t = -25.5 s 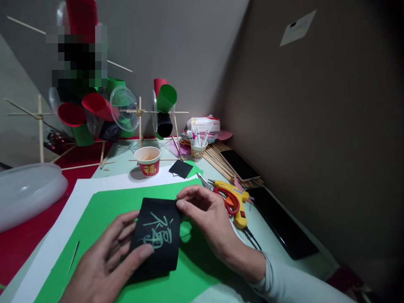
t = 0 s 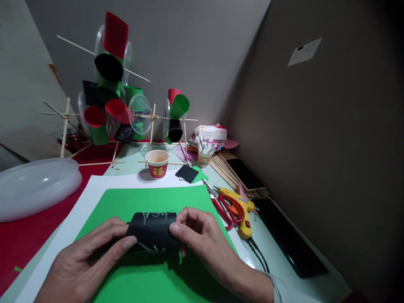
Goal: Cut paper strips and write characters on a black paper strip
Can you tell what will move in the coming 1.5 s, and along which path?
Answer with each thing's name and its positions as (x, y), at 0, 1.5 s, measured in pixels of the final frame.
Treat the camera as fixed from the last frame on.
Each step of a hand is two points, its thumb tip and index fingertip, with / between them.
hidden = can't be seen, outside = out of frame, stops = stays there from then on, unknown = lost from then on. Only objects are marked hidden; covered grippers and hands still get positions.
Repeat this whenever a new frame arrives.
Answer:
black paper strip with written characters: (152, 231) (160, 230)
left hand: (134, 240)/(127, 235) (147, 236)/(143, 252)
right hand: (166, 224)/(176, 235) (174, 216)/(179, 223)

